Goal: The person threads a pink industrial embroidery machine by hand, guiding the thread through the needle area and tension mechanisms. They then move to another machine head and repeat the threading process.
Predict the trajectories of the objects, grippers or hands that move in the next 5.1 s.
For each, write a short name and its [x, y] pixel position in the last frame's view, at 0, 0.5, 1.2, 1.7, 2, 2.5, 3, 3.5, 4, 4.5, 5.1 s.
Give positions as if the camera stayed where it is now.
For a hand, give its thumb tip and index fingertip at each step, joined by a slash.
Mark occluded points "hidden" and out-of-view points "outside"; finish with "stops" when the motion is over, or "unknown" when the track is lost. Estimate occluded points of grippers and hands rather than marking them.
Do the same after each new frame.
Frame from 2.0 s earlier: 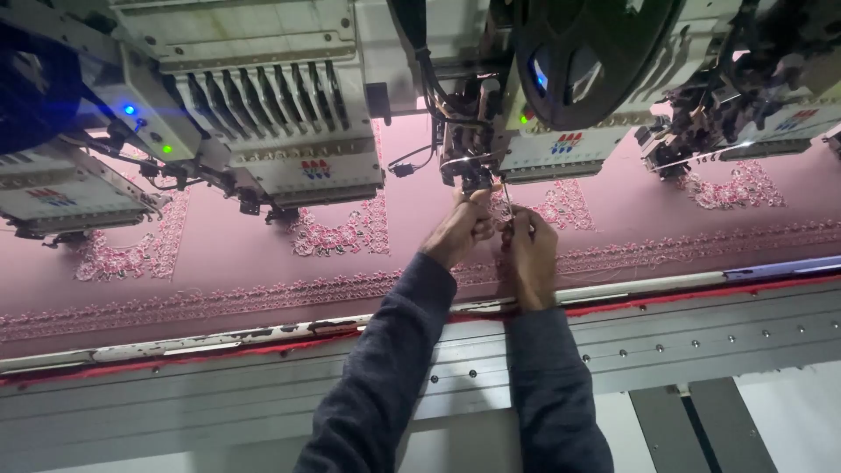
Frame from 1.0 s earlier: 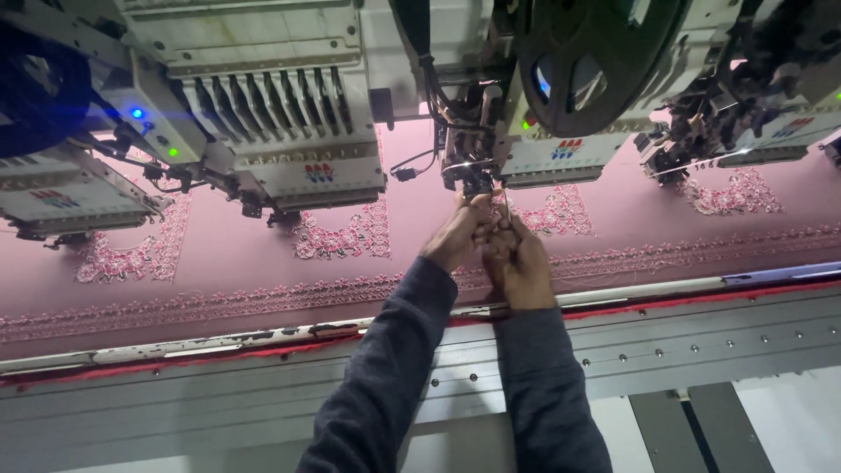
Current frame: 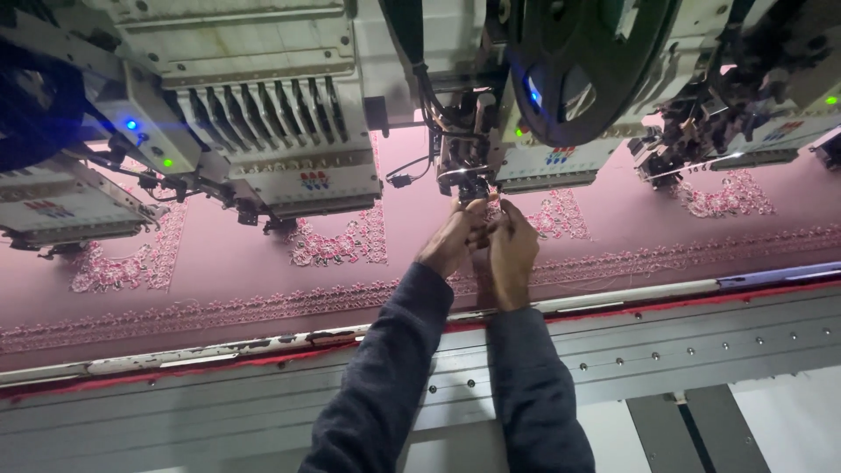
black-handled metal scissors: [499, 217] [501, 219] [501, 218] [499, 218] [499, 219] [500, 218] [500, 218] [499, 218] [501, 219] [501, 219] [520, 309]
right hand: [497, 224]/[495, 200] [498, 217]/[501, 208] [499, 219]/[500, 201] [496, 219]/[498, 198] [506, 216]/[503, 202] [500, 220]/[502, 203] [500, 222]/[500, 203] [501, 220]/[502, 200] [506, 220]/[506, 207] [504, 220]/[503, 206] [509, 284]/[509, 274]

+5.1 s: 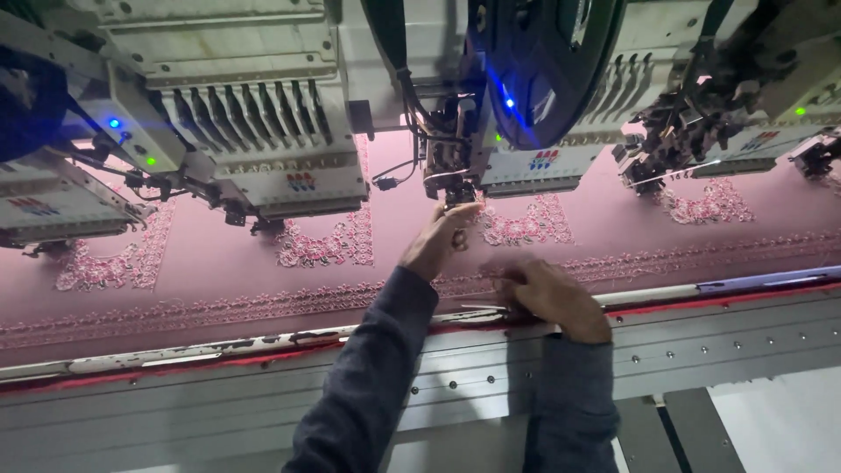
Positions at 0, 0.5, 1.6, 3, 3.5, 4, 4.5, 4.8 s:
black-handled metal scissors: [501, 311] [501, 353] stops
thin pale pink thread: hidden hidden [511, 185] [513, 173] [509, 178] [504, 183] [516, 165] [518, 162]
left hand: [466, 224]/[473, 203] [464, 215]/[457, 206] [488, 171]/[482, 171] [500, 203]/[499, 190] [529, 185]/[518, 188] [503, 175]/[496, 189] [479, 169]/[483, 212] [495, 179]/[507, 199]
right hand: [490, 286]/[492, 277] [479, 312]/[481, 300] [523, 188]/[514, 177] [544, 178]/[522, 174] [501, 201]/[501, 153] [514, 181]/[513, 175] [535, 164]/[539, 154] [535, 158]/[541, 150]

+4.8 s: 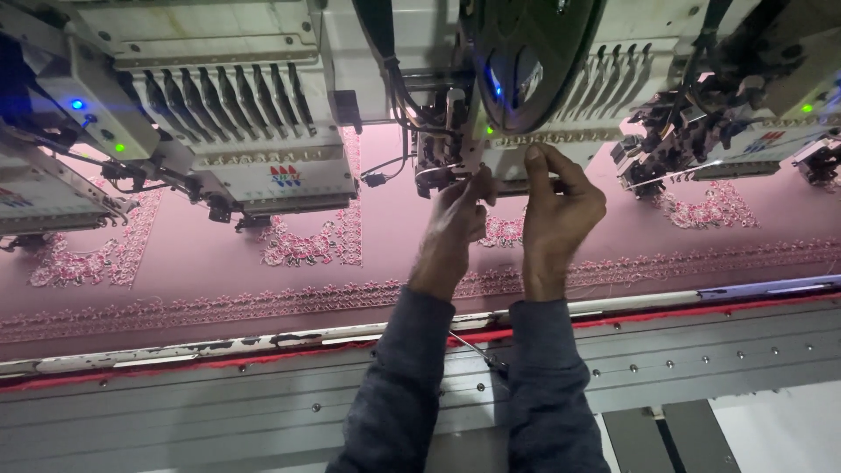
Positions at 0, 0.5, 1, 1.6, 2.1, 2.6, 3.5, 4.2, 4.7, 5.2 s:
thin pale pink thread: [510, 158] [510, 149] [508, 152] [493, 174] [482, 188] [494, 198] [494, 192] [490, 196] [497, 233] [485, 236]
left hand: [486, 175]/[499, 196] [486, 156]/[496, 159] [492, 151]/[501, 159] [487, 171]/[485, 191] [477, 190]/[473, 208] [483, 216]/[486, 227] [487, 197]/[486, 202] [482, 193]/[484, 201] [520, 272]/[511, 271] [480, 221]/[482, 228]
right hand: [528, 153]/[534, 144] [523, 152]/[535, 142] [520, 157]/[528, 148] [497, 179]/[501, 168] [494, 183]/[496, 172] [510, 187]/[513, 181] [505, 183]/[510, 180] [503, 191]/[505, 190] [495, 217]/[495, 208] [491, 242]/[489, 230]

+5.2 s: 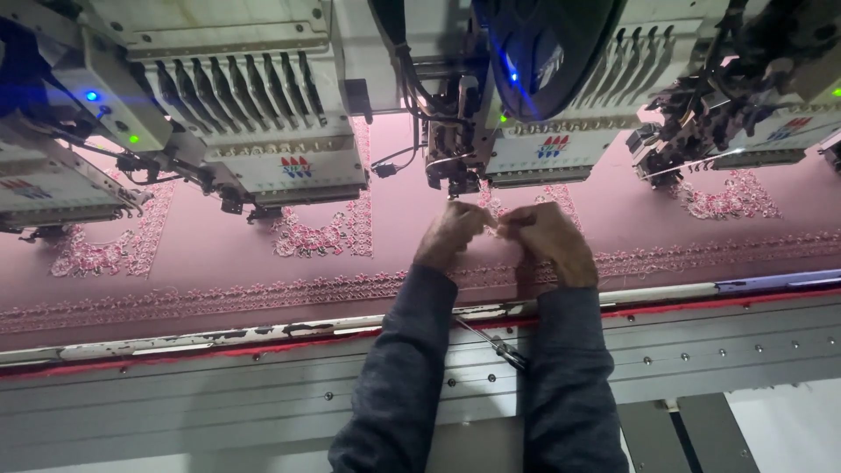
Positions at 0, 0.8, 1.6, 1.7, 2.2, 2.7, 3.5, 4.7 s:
thin pale pink thread: [494, 226] [500, 204] [493, 197] [493, 193] [493, 192] [490, 215] [506, 213] [500, 224]
left hand: [489, 212]/[491, 219] [502, 203]/[499, 197] [491, 194]/[492, 192] [494, 194]/[490, 192] [491, 191]/[488, 188] [486, 211]/[488, 212] [501, 226]/[512, 235] [507, 244]/[513, 242]
right hand: [500, 233]/[497, 220] [502, 209]/[500, 215] [496, 212]/[493, 201] [500, 213]/[494, 196] [491, 213]/[491, 188] [494, 217]/[493, 226] [522, 217]/[506, 204] [507, 218]/[497, 211]

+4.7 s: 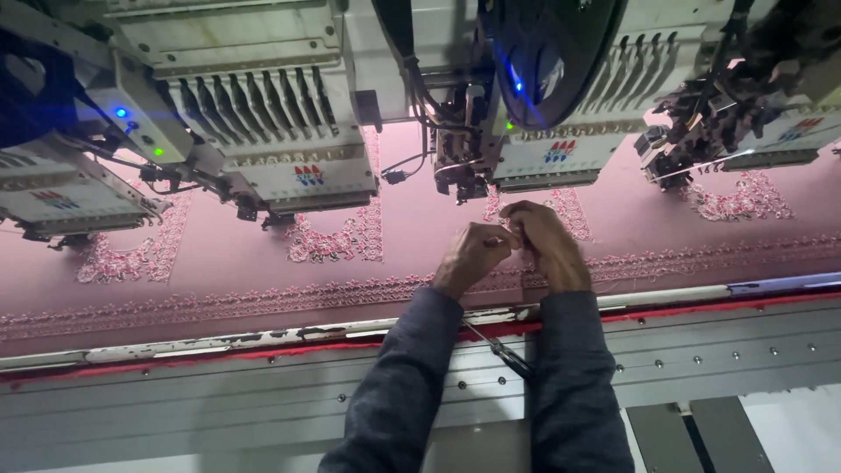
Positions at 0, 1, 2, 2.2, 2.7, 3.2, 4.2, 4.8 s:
thin pale pink thread: [507, 227] [495, 226] [497, 224] [491, 239] [480, 243] stops
left hand: [515, 247]/[520, 245] [483, 222]/[485, 226] [508, 218]/[504, 209] [500, 224]/[497, 216] [495, 229]/[496, 218] [484, 223]/[485, 224] [466, 200]/[473, 223] [469, 209]/[473, 230]
right hand: [514, 221]/[504, 214] [514, 224]/[505, 218] [513, 240]/[496, 231] [509, 213]/[508, 196] [497, 242]/[492, 219] [493, 228]/[492, 215] [498, 223]/[505, 219] [503, 215]/[511, 211]

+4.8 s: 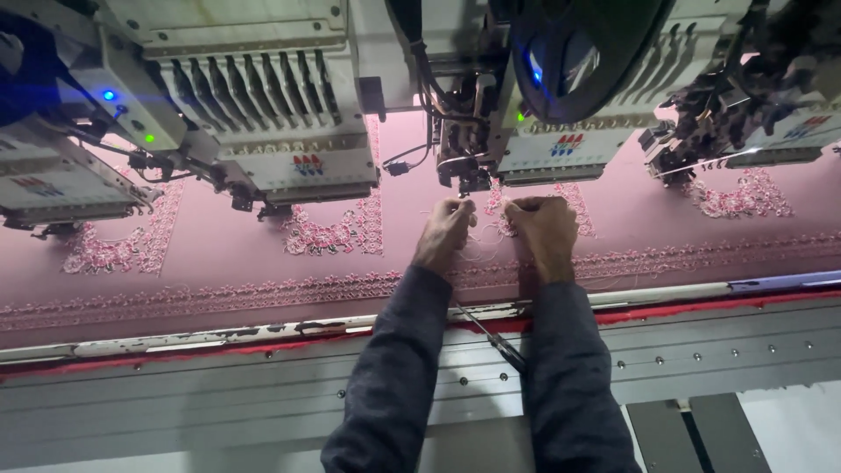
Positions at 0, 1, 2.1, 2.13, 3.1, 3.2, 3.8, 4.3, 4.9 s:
thin pale pink thread: [485, 234] [483, 235] [485, 235] [485, 235] [486, 228] [488, 226] [493, 216] stops
left hand: [472, 202]/[476, 223] [471, 205]/[476, 222] [471, 204]/[476, 221] [471, 204]/[476, 221] [472, 206]/[473, 202] [475, 202]/[468, 197] [484, 196]/[466, 190] [479, 201]/[461, 193] [489, 204]/[466, 189]

